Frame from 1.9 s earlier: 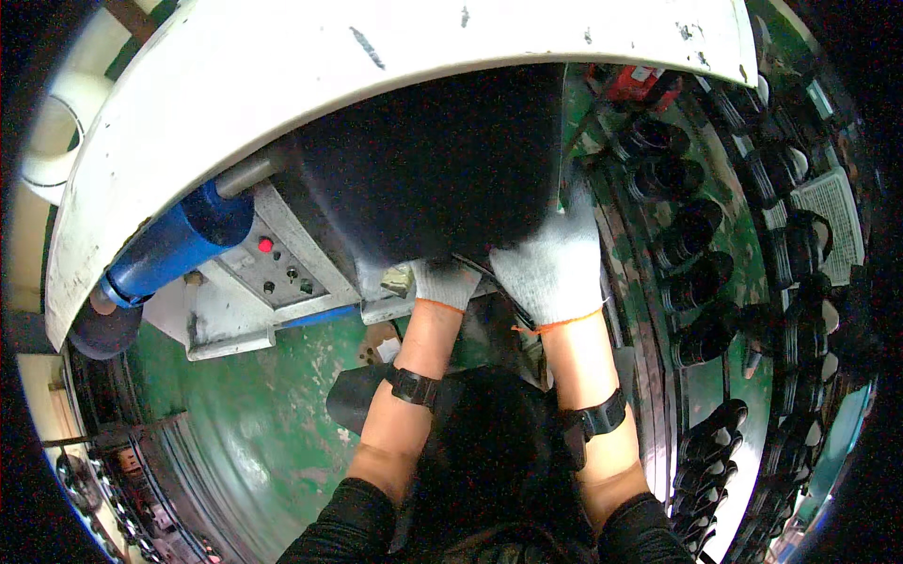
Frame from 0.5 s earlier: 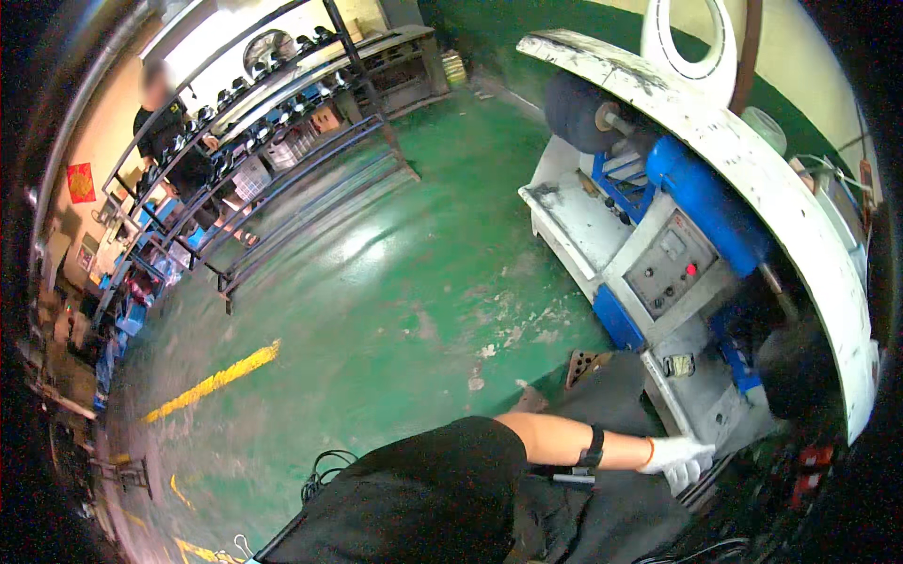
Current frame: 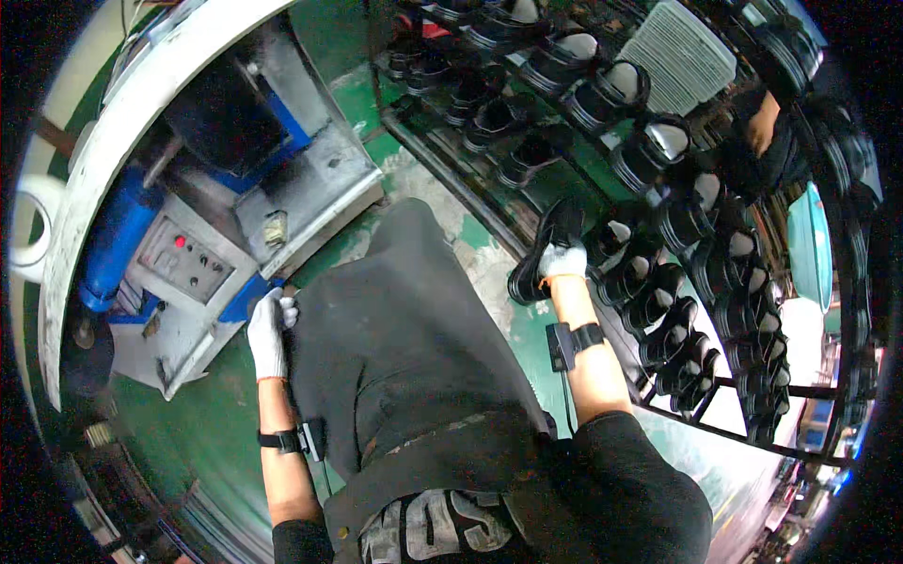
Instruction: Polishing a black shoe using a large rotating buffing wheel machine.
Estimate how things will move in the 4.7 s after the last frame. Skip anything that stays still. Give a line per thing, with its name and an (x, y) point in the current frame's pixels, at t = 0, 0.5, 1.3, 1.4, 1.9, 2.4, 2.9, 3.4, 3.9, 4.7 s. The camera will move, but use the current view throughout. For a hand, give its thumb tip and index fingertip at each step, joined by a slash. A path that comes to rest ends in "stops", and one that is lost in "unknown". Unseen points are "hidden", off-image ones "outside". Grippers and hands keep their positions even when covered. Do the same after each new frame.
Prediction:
black leather shoe: (547, 250) (553, 195) (582, 193) stops
black leather shoe: (529, 159) (529, 159) (490, 202) (423, 210) (273, 238) (278, 205) (276, 195) (264, 201) (268, 202) (267, 215)
left hand: (255, 309)/(268, 302) (276, 303)/(286, 297) (308, 267)/(323, 264) (319, 247)/(345, 243) (247, 234)/(278, 204) (240, 190)/(271, 161) (224, 175)/(252, 161) (227, 180)/(243, 168) (230, 187)/(259, 182) (238, 184)/(262, 170)
right hand: (549, 230)/(546, 219) (564, 179)/(571, 179) (493, 201)/(513, 221) (442, 244)/(466, 248) (308, 244)/(314, 251) (313, 158)/(300, 162) (299, 170)/(298, 163) (292, 172)/(296, 160) (290, 175)/(292, 167) (303, 157)/(292, 142)

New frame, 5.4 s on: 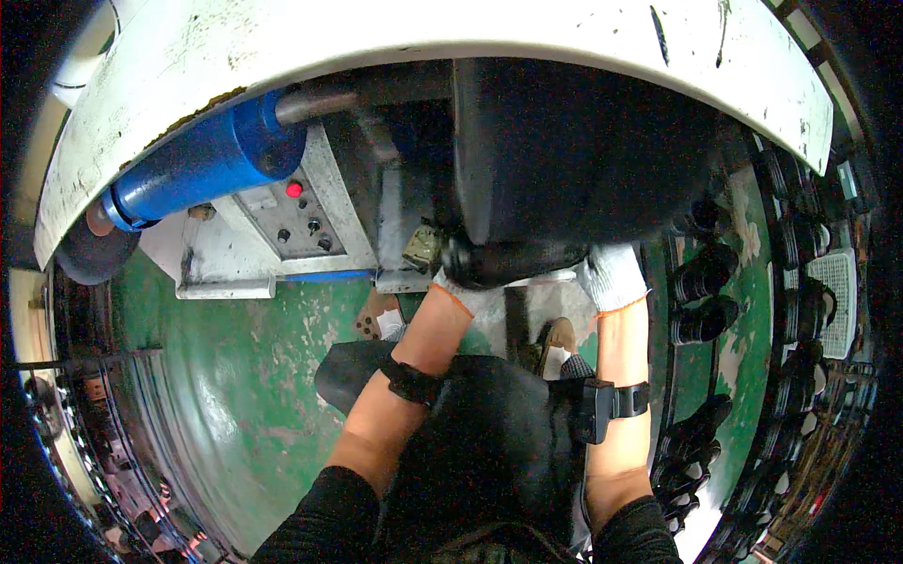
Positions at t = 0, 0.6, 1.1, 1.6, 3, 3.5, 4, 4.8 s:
black leather shoe: (508, 261) (444, 215) (480, 245) (561, 289) (541, 296) (706, 373) (709, 387) (704, 379)
black leather shoe: (704, 319) (704, 319) (704, 319) (704, 319) (704, 319) (704, 319) (704, 319) (684, 370)
left hand: (513, 247)/(507, 209) (406, 180)/(427, 160) (419, 181)/(457, 162) (552, 228)/(543, 197) (494, 229)/(544, 223) (540, 252)/(589, 265) (540, 260)/(567, 270) (555, 274)/(581, 295)
right hand: (583, 239)/(582, 204) (510, 268)/(505, 247) (516, 230)/(520, 189) (605, 231)/(604, 218) (579, 307)/(559, 271) (721, 373)/(716, 351) (711, 376)/(714, 373) (696, 352)/(686, 370)

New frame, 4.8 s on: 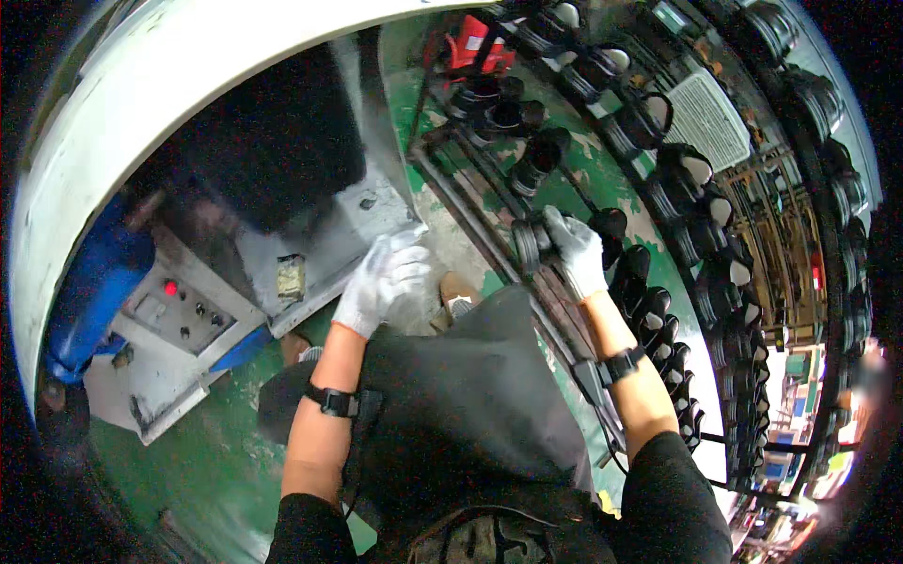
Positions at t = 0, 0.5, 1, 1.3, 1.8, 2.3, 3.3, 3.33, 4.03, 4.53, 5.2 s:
black leather shoe: (543, 243) (382, 282) (362, 277) (348, 271) (318, 264) (332, 271) (344, 271) (344, 271) (287, 243) (281, 251) (422, 250)
left hand: (377, 237)/(414, 242) (310, 252)/(360, 226) (277, 245)/(322, 218) (245, 222)/(285, 196) (243, 225)/(257, 211) (269, 228)/(281, 212) (289, 224)/(319, 205) (292, 225)/(319, 206) (227, 218)/(247, 184) (209, 236)/(229, 198) (364, 201)/(340, 178)
right hand: (546, 222)/(552, 242) (394, 327)/(392, 317) (357, 217)/(333, 223) (351, 220)/(349, 213) (335, 222)/(336, 214) (346, 222)/(345, 211) (391, 198)/(369, 171) (392, 198)/(369, 171) (347, 227)/(334, 206) (289, 232)/(287, 186) (393, 177)/(402, 160)

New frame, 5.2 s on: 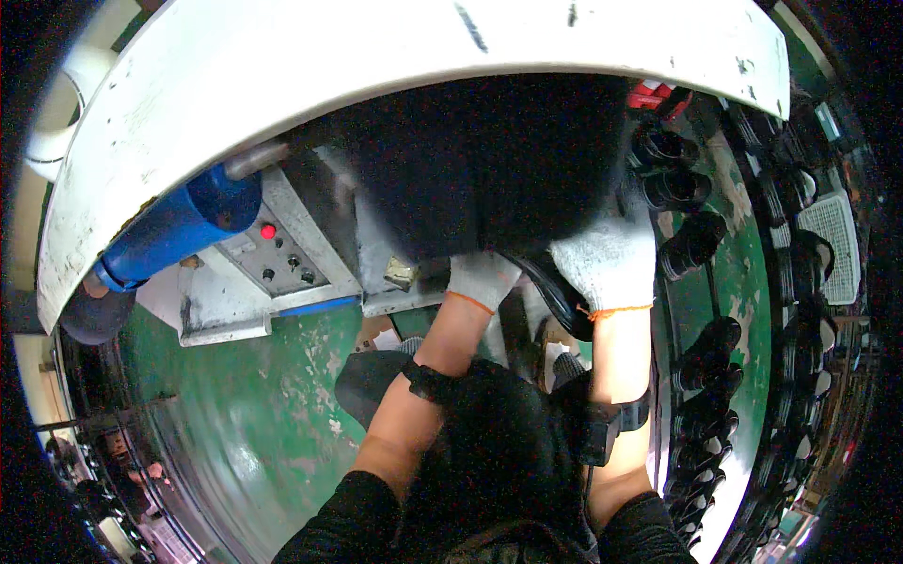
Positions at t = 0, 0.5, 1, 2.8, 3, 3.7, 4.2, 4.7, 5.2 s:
black leather shoe: (553, 289) (520, 285) (516, 260) (706, 307) stops
black leather shoe: (691, 244) (691, 244) (691, 244) (709, 258) (690, 292) (462, 363) (470, 348) (456, 301) (446, 279)
left hand: (525, 227)/(507, 189) (505, 230)/(496, 194) (453, 218)/(494, 200) (498, 265)/(532, 269) (503, 268)/(533, 274) (434, 272)/(496, 266) (420, 252)/(507, 240) (392, 201)/(449, 190) (375, 193)/(408, 179)
right hand: (570, 219)/(584, 203) (542, 220)/(543, 214) (567, 258)/(551, 241) (674, 265)/(690, 264) (655, 281)/(666, 297) (488, 415)/(499, 388) (548, 270)/(518, 257) (503, 251)/(509, 244) (500, 249)/(505, 239)

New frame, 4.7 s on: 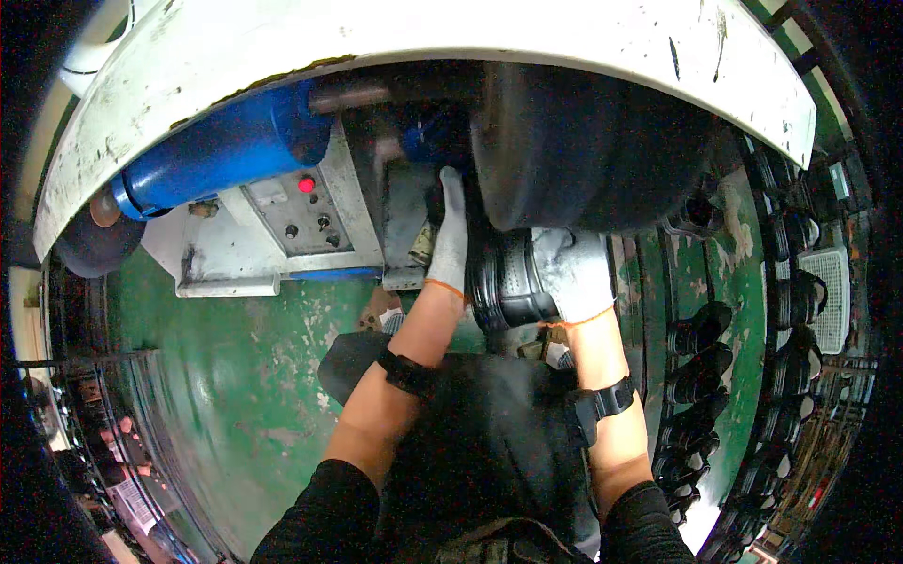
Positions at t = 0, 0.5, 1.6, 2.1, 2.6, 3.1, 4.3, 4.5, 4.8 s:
black leather shoe: (508, 275) (492, 258) (501, 299) (493, 283) (513, 256) (453, 217) (553, 290) (519, 280) (501, 256)
left hand: (450, 173)/(501, 175) (431, 164)/(460, 158) (447, 175)/(459, 182) (479, 202)/(509, 210) (501, 209)/(514, 193) (452, 179)/(460, 158) (574, 221)/(569, 191) (516, 202)/(525, 179) (468, 203)/(497, 188)
right hand: (545, 240)/(549, 234) (542, 238)/(546, 229) (563, 210)/(552, 198) (584, 200)/(562, 182) (591, 237)/(585, 205) (527, 234)/(527, 209) (613, 227)/(616, 227) (582, 213)/(586, 189) (554, 239)/(561, 205)

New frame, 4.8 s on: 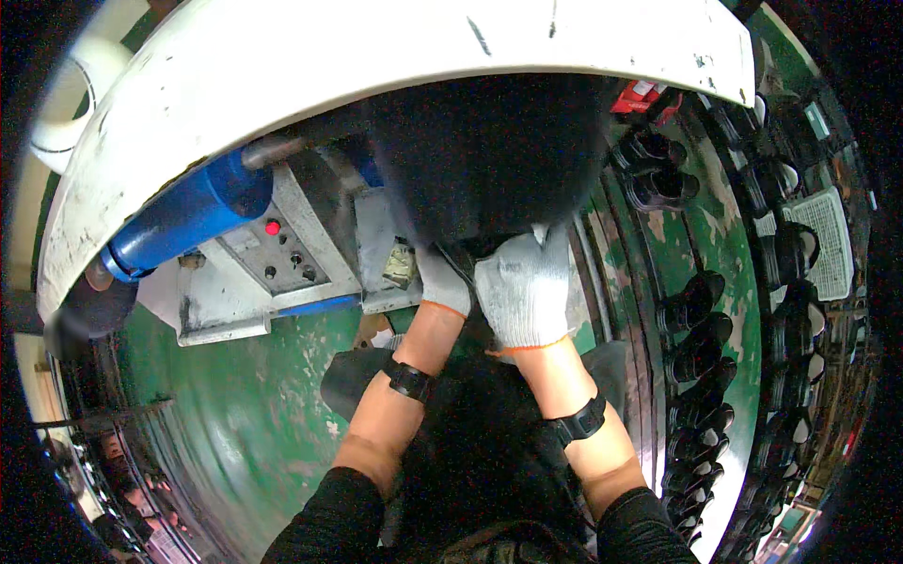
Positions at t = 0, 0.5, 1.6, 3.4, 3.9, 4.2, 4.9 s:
black leather shoe: (473, 265) (513, 280) (690, 263) stops
black leather shoe: (662, 189) (662, 189) (668, 193) (485, 288) (451, 277) (447, 265) (466, 299)
left hand: (421, 222)/(448, 201) (445, 241)/(498, 237) (473, 260)/(505, 265) (414, 212)/(462, 199) (371, 194)/(393, 182) (392, 211)/(412, 199) (387, 207)/(416, 207)
right hand: (494, 244)/(497, 208) (541, 322)/(517, 299) (664, 205)/(668, 201) (512, 245)/(522, 231) (496, 240)/(490, 238) (484, 244)/(486, 249) (513, 229)/(504, 220)

